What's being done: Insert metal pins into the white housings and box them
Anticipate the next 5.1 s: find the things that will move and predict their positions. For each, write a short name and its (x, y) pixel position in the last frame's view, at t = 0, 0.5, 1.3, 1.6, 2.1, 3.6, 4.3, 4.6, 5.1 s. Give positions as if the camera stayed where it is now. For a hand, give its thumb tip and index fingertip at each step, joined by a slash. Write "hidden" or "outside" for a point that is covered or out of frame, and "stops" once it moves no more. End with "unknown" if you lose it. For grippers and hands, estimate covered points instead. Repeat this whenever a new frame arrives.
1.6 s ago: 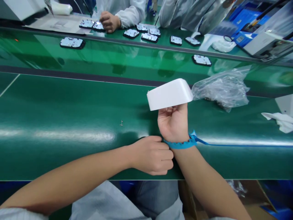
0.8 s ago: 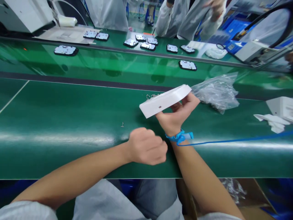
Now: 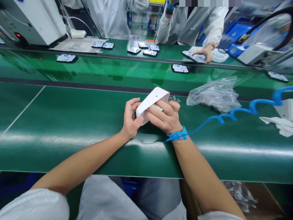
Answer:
white plastic housing: (153, 103) (159, 99) (160, 104) (164, 125) (154, 150) (143, 144) stops
small metal pin: hidden hidden hidden hidden hidden hidden hidden (142, 111) (138, 121)
left hand: (141, 119)/(138, 100) (144, 113)/(137, 95) (146, 115)/(142, 100) (148, 136)/(154, 126) (138, 159)/(145, 161) (124, 126)/(126, 124) (125, 129)/(128, 131) (141, 115)/(138, 113) (141, 123)/(138, 117)
right hand: (145, 114)/(151, 111) (149, 110)/(144, 114) (179, 108)/(177, 110) (215, 89)/(212, 91) (150, 112)/(148, 112) (165, 93)/(162, 92) (165, 98)/(162, 100) (144, 118)/(141, 115) (140, 125)/(137, 123)

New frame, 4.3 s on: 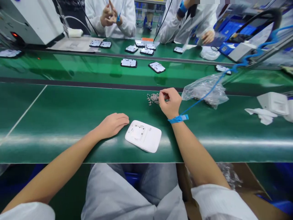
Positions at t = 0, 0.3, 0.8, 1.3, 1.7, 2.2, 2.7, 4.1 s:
white plastic housing: (143, 136) (143, 136) (143, 136) (141, 138) (140, 141) (140, 142) (137, 141) (137, 141)
small metal pin: hidden (143, 105) (139, 115) (143, 125) (142, 128) (143, 129) (142, 132) hidden
left hand: (127, 123)/(130, 125) (142, 109)/(139, 108) (142, 116)/(139, 112) (139, 121)/(134, 122) (136, 126)/(131, 128) (141, 128)/(132, 129) (142, 130)/(132, 130) (141, 132)/(133, 130)
right hand: (162, 94)/(160, 96) (144, 112)/(142, 109) (141, 118)/(138, 116) (145, 124)/(145, 125) (143, 128)/(144, 130) (143, 131)/(145, 129) (147, 140)/(141, 135) (146, 133)/(146, 127)

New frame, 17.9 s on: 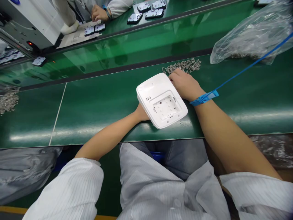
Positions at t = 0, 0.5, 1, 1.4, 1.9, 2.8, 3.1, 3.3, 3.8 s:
white plastic housing: hidden (156, 99) (156, 93) (155, 91) (151, 85) (145, 86) (139, 81) (142, 81) (152, 88)
right hand: (169, 83)/(167, 84) (171, 83)/(168, 85) (172, 83)/(168, 86) (169, 80)/(167, 82) (166, 85)/(161, 86) (145, 111)/(146, 113) (147, 99)/(150, 100) (151, 93)/(155, 91) (171, 74)/(176, 75)

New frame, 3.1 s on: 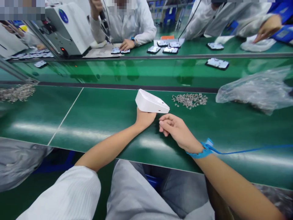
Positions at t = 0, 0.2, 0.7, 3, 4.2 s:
white plastic housing: (151, 102) (155, 103) (163, 112) (160, 119) (160, 120)
small metal pin: hidden hidden (181, 109) (174, 110) (159, 113)
left hand: (155, 109)/(157, 108) (156, 108)/(160, 105) (167, 118)/(158, 116) (166, 111)/(169, 115) (151, 98)/(151, 106)
right hand: (158, 121)/(159, 122) (162, 116)/(165, 115) (183, 103)/(186, 105) (176, 107)/(179, 105) (161, 114)/(158, 115)

